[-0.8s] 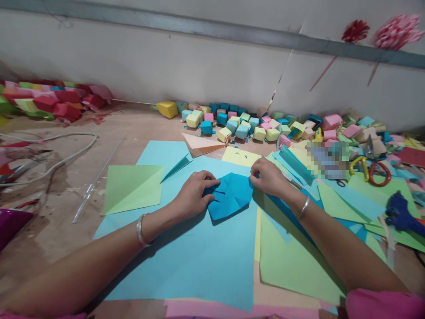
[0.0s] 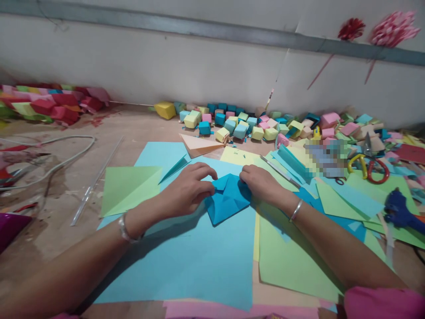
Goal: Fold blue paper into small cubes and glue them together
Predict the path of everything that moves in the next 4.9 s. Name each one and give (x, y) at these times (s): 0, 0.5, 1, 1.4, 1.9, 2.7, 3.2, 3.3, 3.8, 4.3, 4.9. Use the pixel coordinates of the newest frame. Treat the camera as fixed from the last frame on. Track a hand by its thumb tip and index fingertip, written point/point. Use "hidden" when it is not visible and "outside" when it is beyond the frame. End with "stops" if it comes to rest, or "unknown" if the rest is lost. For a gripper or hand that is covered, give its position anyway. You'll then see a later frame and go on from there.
folded dark blue paper: (228, 198) (222, 198) (227, 193) (224, 190) (224, 187) (223, 188) (224, 186) (224, 185) (224, 185) (228, 183) (228, 183)
left hand: (209, 191)/(213, 198) (187, 202)/(191, 212) (226, 227)/(216, 215) (218, 210)/(215, 213) (211, 195)/(212, 196) (208, 203)/(210, 192) (214, 206)/(229, 203) (216, 207)/(230, 203) (224, 222)/(229, 198) (224, 228)/(229, 200) (224, 226)/(228, 201)
right hand: (246, 181)/(245, 183) (247, 180)/(245, 183) (248, 181)/(245, 183) (236, 201)/(235, 194) (240, 189)/(244, 188) (239, 190)/(242, 185) (237, 187)/(241, 184) (238, 187)/(242, 185) (240, 184)/(244, 183) (249, 220)/(232, 198) (255, 208)/(245, 192)

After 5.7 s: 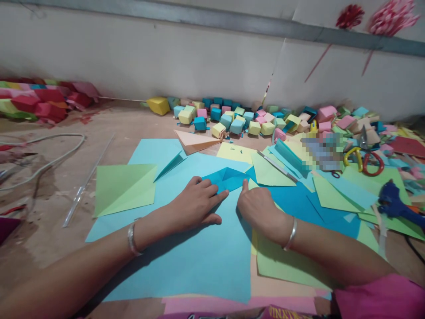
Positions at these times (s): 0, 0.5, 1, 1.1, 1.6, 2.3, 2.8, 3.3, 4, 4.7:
folded dark blue paper: (226, 180) (226, 180) (225, 180) (223, 180) (218, 186) (221, 185) (224, 187) (223, 190) (208, 195) (213, 189)
left hand: (223, 222)/(227, 198) (222, 223)/(227, 198) (223, 225)/(226, 195) (223, 227)/(222, 197) (219, 240)/(194, 229) (208, 192)/(203, 169) (200, 173)/(212, 161) (207, 187)/(214, 194) (191, 182)/(204, 189) (201, 200)/(198, 207)
right hand: (251, 206)/(242, 190) (250, 207)/(238, 187) (243, 208)/(229, 191) (242, 209)/(229, 191) (245, 209)/(229, 190) (243, 211)/(227, 193) (230, 186)/(233, 188) (238, 189)/(224, 169) (232, 191)/(233, 195) (225, 195)/(221, 197)

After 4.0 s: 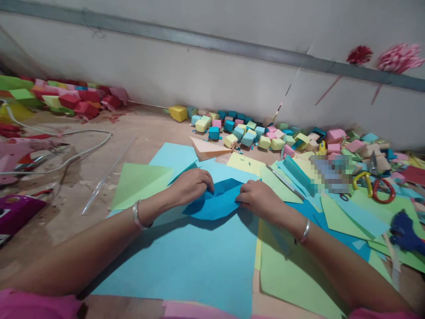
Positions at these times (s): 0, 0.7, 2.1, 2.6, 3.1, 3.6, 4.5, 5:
folded dark blue paper: (216, 201) (222, 196) (222, 195) (227, 192) (227, 190) (227, 189) (226, 190) (217, 195)
left hand: (202, 186)/(213, 194) (209, 205)/(206, 211) (209, 203)/(198, 205) (206, 211)/(224, 210) (207, 208)/(224, 209) (209, 209)/(226, 209) (222, 216)/(227, 210) (191, 221)/(195, 229)
right hand: (240, 200)/(240, 204) (233, 202)/(228, 204) (239, 190)/(242, 195) (245, 181)/(245, 186) (239, 196)/(248, 194) (238, 197)/(242, 196) (241, 198)/(248, 200) (243, 197)/(250, 200)

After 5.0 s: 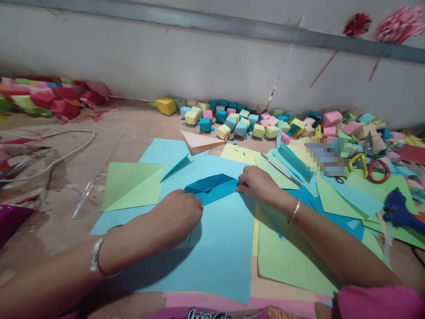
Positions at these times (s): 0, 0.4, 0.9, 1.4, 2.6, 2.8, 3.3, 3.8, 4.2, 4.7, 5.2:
folded dark blue paper: (212, 188) (210, 190) (209, 192) (215, 197) (227, 203) (223, 206) (225, 200) (228, 177) (228, 182) (228, 180) (232, 184)
left hand: (186, 217)/(191, 224) (165, 224)/(170, 238) (180, 206)/(172, 203) (197, 186)/(199, 189) (208, 209)/(211, 214) (212, 214)/(213, 215) (208, 187)/(221, 188) (235, 182)/(230, 170) (234, 183)/(231, 173) (236, 188)/(235, 167) (237, 191)/(237, 172)
right hand: (239, 188)/(246, 190) (239, 188)/(247, 191) (239, 188)/(247, 191) (226, 193)/(228, 175) (235, 196)/(234, 197) (236, 201)/(234, 203) (230, 193)/(236, 200) (234, 175)/(243, 186) (230, 177)/(239, 185) (238, 175)/(237, 169) (238, 173)/(236, 172)

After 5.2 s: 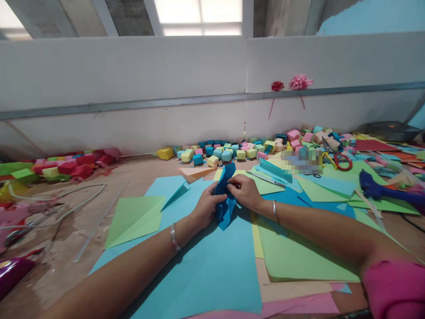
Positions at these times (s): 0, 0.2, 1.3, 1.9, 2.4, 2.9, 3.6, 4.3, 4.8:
folded dark blue paper: (226, 196) (226, 196) (227, 201) (229, 206) (226, 206) (222, 208) (223, 203) (224, 199) (227, 204)
left hand: (230, 198)/(228, 184) (230, 199)/(230, 185) (224, 185)/(223, 185) stops

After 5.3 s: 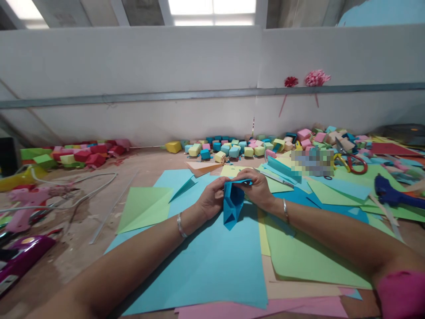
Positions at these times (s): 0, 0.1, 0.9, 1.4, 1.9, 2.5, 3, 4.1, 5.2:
folded dark blue paper: (234, 201) (233, 202) (240, 204) (240, 201) (236, 200) (233, 204) (233, 208) (229, 204) (232, 168)
left hand: (230, 180)/(229, 181) (230, 182)/(230, 181) (234, 183)/(231, 185) (232, 180)/(230, 182) (230, 177)/(228, 180) (230, 176)/(237, 184) (232, 177)/(242, 189) (233, 177)/(246, 187) (233, 179)/(233, 178)
right hand: (234, 182)/(233, 183) (235, 182)/(233, 183) (239, 182)/(241, 184) (241, 182)/(236, 181) (238, 181)/(233, 182) (240, 182)/(237, 184) (244, 186)/(242, 190) (244, 190)/(244, 192) (236, 177)/(239, 186)

